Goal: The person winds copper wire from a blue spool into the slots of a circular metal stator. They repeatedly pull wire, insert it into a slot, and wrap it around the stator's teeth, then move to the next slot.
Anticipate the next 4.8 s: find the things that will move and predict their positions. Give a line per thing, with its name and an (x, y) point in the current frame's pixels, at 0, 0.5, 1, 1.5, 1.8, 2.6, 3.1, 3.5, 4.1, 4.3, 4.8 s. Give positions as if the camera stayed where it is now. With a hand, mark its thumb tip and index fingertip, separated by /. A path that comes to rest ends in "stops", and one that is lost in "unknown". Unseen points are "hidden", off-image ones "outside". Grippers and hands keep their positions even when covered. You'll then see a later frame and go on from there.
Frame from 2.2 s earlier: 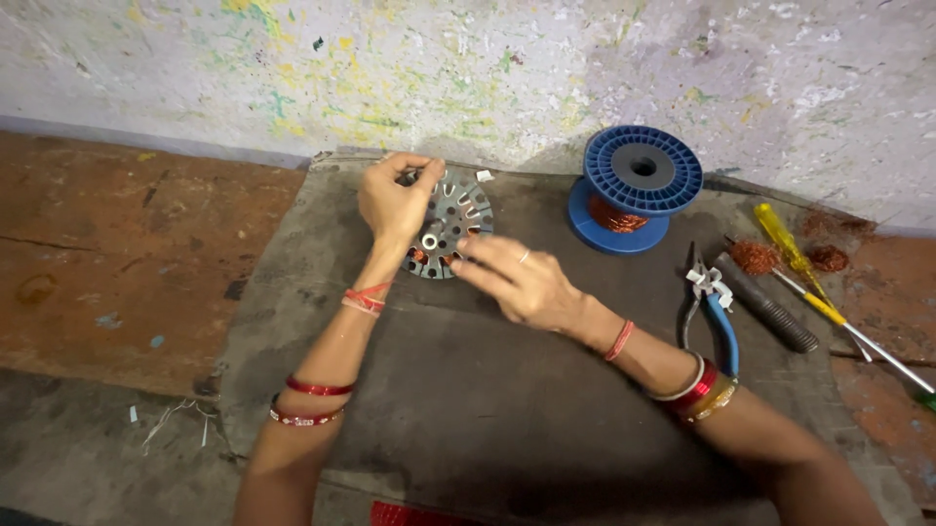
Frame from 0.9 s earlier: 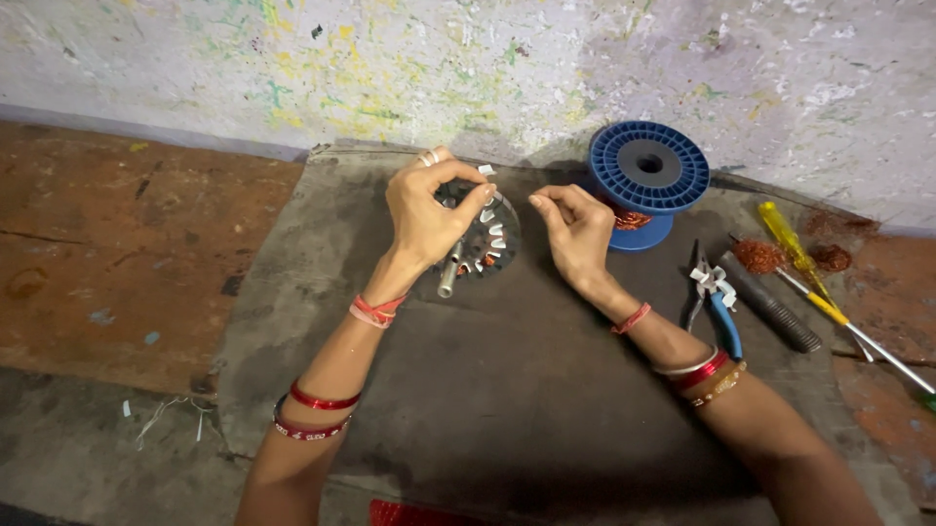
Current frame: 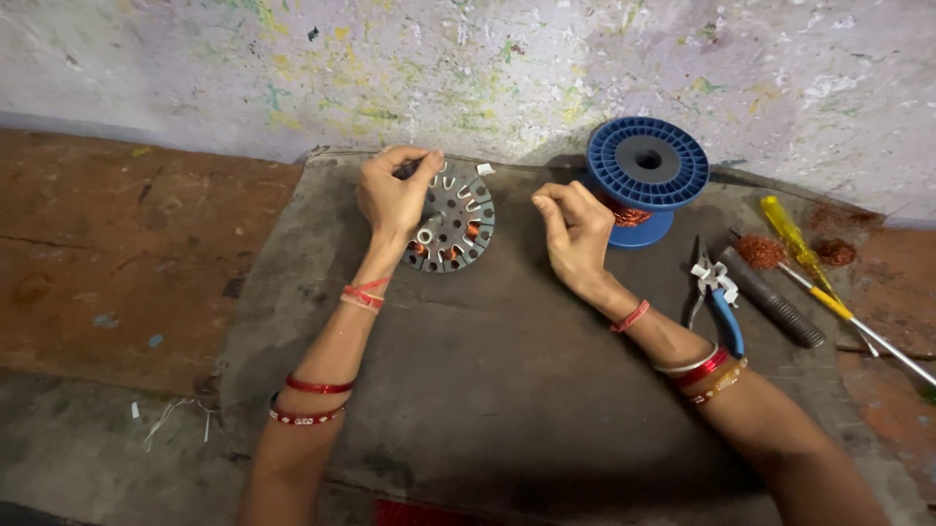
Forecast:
circular metal stator: (446, 219) (445, 218) (446, 218) (453, 222) (463, 225) (464, 226) (440, 216) stops
thin copper wire strand: (531, 197) (538, 189) (522, 201) (506, 213) (523, 209) (517, 207) (533, 200) (544, 207) (513, 246) (491, 241) (525, 236)
left hand: (436, 156)/(427, 157) (437, 156)/(428, 157) (438, 153)/(429, 154) (451, 161)/(442, 161) (469, 174)/(460, 170) (475, 176)/(464, 173) (427, 157)/(420, 158) (429, 159)/(422, 158) (423, 147)/(418, 146) (448, 176)/(444, 143) (544, 235)/(568, 250)
right hand: (539, 197)/(542, 195) (541, 197)/(546, 185) (502, 260)/(467, 248) (514, 215)/(517, 205) (530, 206)/(536, 203) (525, 206)/(531, 204) (539, 198)/(541, 198) (551, 202)/(553, 208) (514, 238)/(523, 237) (505, 241)/(506, 235) (530, 302)/(513, 296)

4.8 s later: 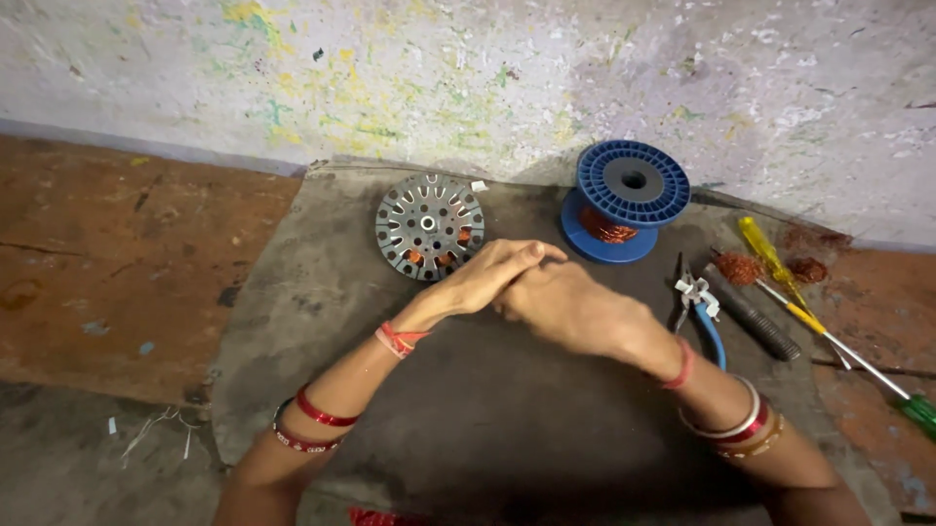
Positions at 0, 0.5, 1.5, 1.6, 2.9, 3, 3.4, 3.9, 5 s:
blue spool of copper wire: (626, 199) (618, 203) (631, 220) (632, 221) (631, 208) (621, 201) (622, 200) (621, 204) (619, 208)
thin copper wire strand: (516, 247) (550, 242) hidden hidden (551, 294) (550, 281) (554, 273) (561, 263) (552, 245)
left hand: (535, 246)/(557, 261) (544, 243)/(532, 270) (566, 230)/(580, 155) (571, 227)/(591, 157) (528, 308)/(529, 309) (533, 297)/(535, 297) (538, 288)/(538, 283) (540, 272)/(539, 270) (526, 249)/(530, 245)
right hand: (522, 311)/(505, 306) (608, 181)/(617, 172) (630, 258)/(622, 170) (627, 260)/(622, 170) (600, 220)/(629, 136) (620, 243)/(603, 142) (572, 211)/(608, 125) (583, 215)/(620, 144) (625, 242)/(625, 164)

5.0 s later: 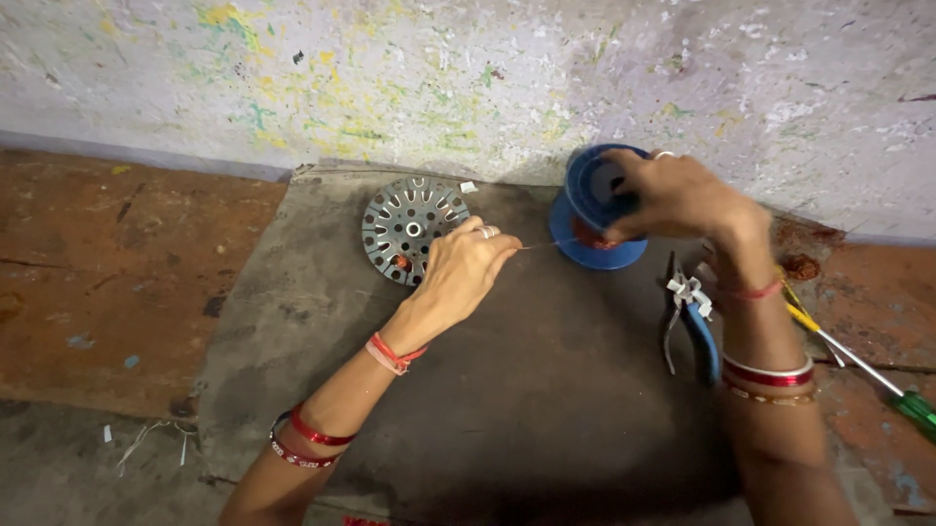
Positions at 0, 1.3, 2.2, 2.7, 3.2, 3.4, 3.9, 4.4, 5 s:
thin copper wire strand: (538, 245) (549, 250) (553, 267) (554, 263) (553, 263) (553, 260) hidden hidden hidden
left hand: (512, 250)/(515, 245) (525, 262)/(526, 261) (531, 281)/(531, 275) (530, 276)/(533, 270) (527, 275)/(530, 268) (525, 272)/(530, 267) (463, 215)/(491, 171) (467, 213)/(480, 164) (514, 267)/(527, 247)
right hand: (612, 240)/(611, 160) (662, 222)/(631, 158) (576, 196)/(615, 133) (649, 237)/(625, 161) (624, 240)/(611, 160) (610, 238)/(605, 143) (585, 214)/(605, 152) (619, 236)/(593, 165) (595, 224)/(601, 163)

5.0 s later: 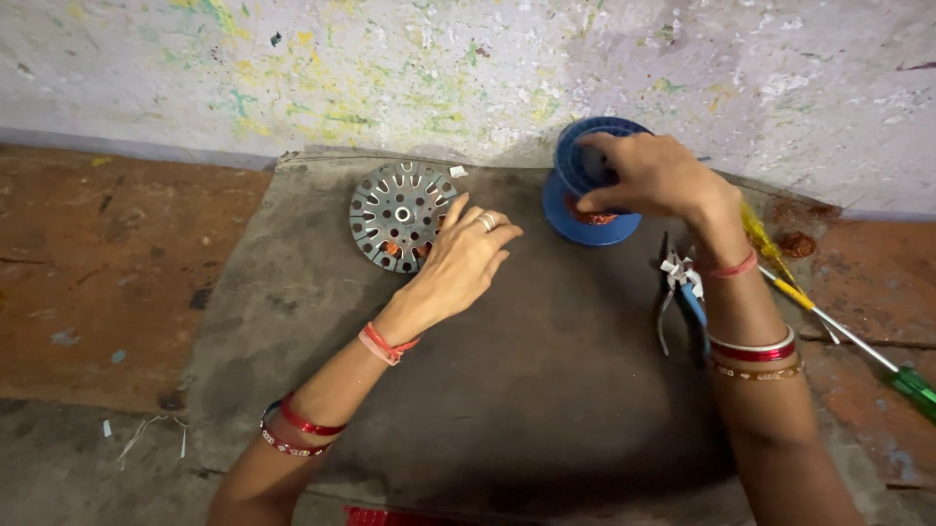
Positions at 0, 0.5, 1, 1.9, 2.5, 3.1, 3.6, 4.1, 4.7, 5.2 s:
circular metal stator: (404, 216) (404, 216) (413, 213) (416, 216) (408, 210) (406, 212) (417, 226) (412, 234) stops
thin copper wire strand: hidden hidden hidden hidden hidden hidden hidden (465, 223) (479, 199) (492, 217)
left hand: (503, 254)/(516, 233) (505, 241)/(522, 224) (466, 199)/(436, 129) (448, 207)/(426, 158) (397, 159)/(390, 160) (404, 182)/(409, 159) (415, 241)/(428, 165) (441, 188)/(429, 170) (450, 206)/(431, 182) (446, 203)/(431, 184)
right hand: (584, 209)/(590, 146) (595, 219)/(571, 150) (560, 207)/(578, 152) (565, 206)/(580, 143) (619, 216)/(574, 149) (610, 202)/(593, 154) (493, 228)/(467, 185) (472, 228)/(470, 217) (488, 199)/(494, 200) (501, 214)/(502, 208)

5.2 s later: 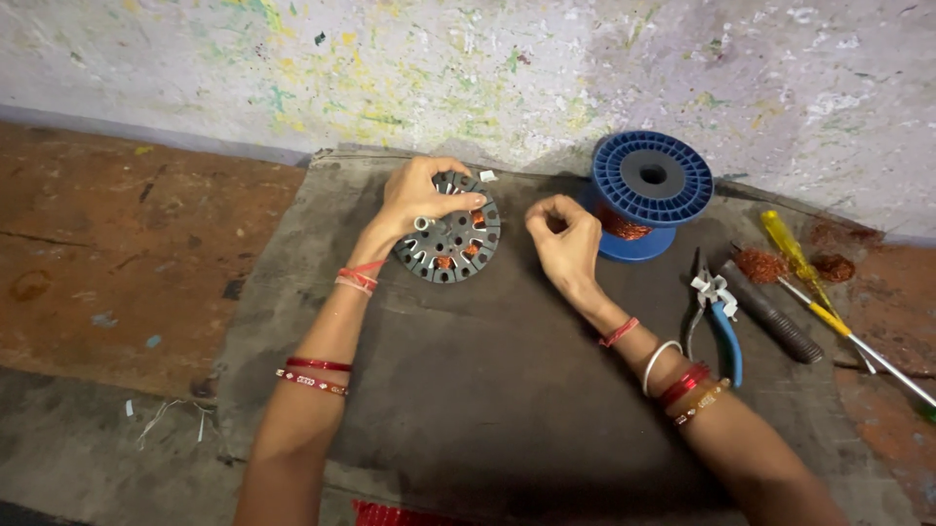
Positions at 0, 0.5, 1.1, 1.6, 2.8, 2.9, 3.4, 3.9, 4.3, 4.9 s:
thin copper wire strand: (525, 219) (514, 222) (501, 225) (508, 220) (492, 203) (498, 198) (508, 198) (528, 184) (533, 198) (550, 198)
left hand: (480, 203)/(466, 183) (482, 203)/(466, 182) (482, 203)/(464, 182) (482, 202)/(463, 181) (481, 203)/(465, 182) (482, 200)/(465, 180) (481, 198)/(465, 181) (485, 198)/(469, 178) (480, 192)/(465, 181) (471, 184)/(465, 178)
right hand: (535, 217)/(536, 210) (529, 235)/(512, 201) (504, 231)/(505, 221) (514, 222)/(518, 222) (511, 232)/(495, 211) (509, 219)/(504, 197) (522, 196)/(525, 192) (535, 184)/(539, 184) (547, 192)/(547, 194) (554, 194)/(553, 189)

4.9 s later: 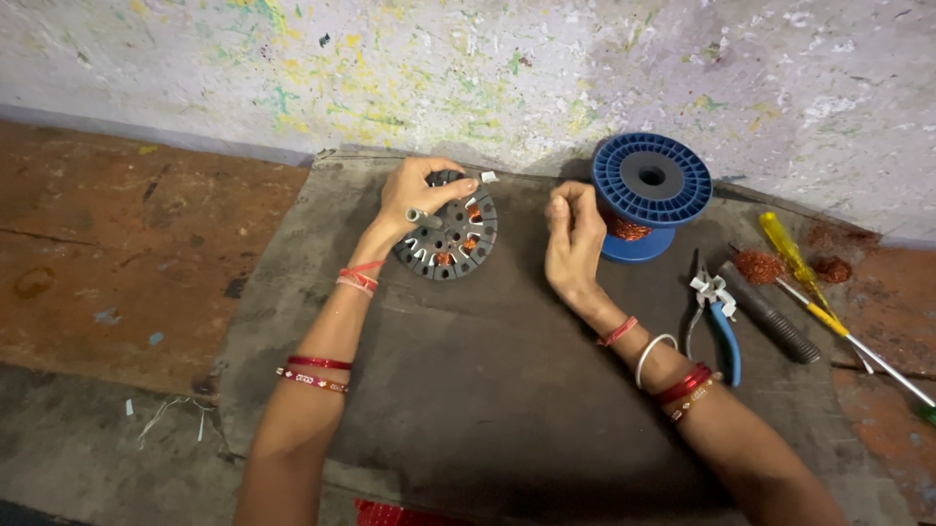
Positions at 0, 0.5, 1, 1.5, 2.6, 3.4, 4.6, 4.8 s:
thin copper wire strand: (551, 199) (563, 212) (502, 220) (525, 202) (539, 193) (498, 215) (525, 206) (532, 204)
left hand: (473, 184)/(467, 178) (476, 189)/(464, 181) (480, 191)/(464, 179) (484, 199)/(468, 183) (456, 162)/(434, 171) (474, 175)/(451, 169) (497, 193)/(475, 182) (497, 195)/(474, 183)
right hand: (555, 194)/(555, 190) (510, 251)/(482, 231) (508, 225)/(509, 216) (532, 204)/(536, 200) (550, 192)/(551, 193) (505, 226)/(504, 205) (532, 203)/(539, 201) (540, 201)/(545, 200)

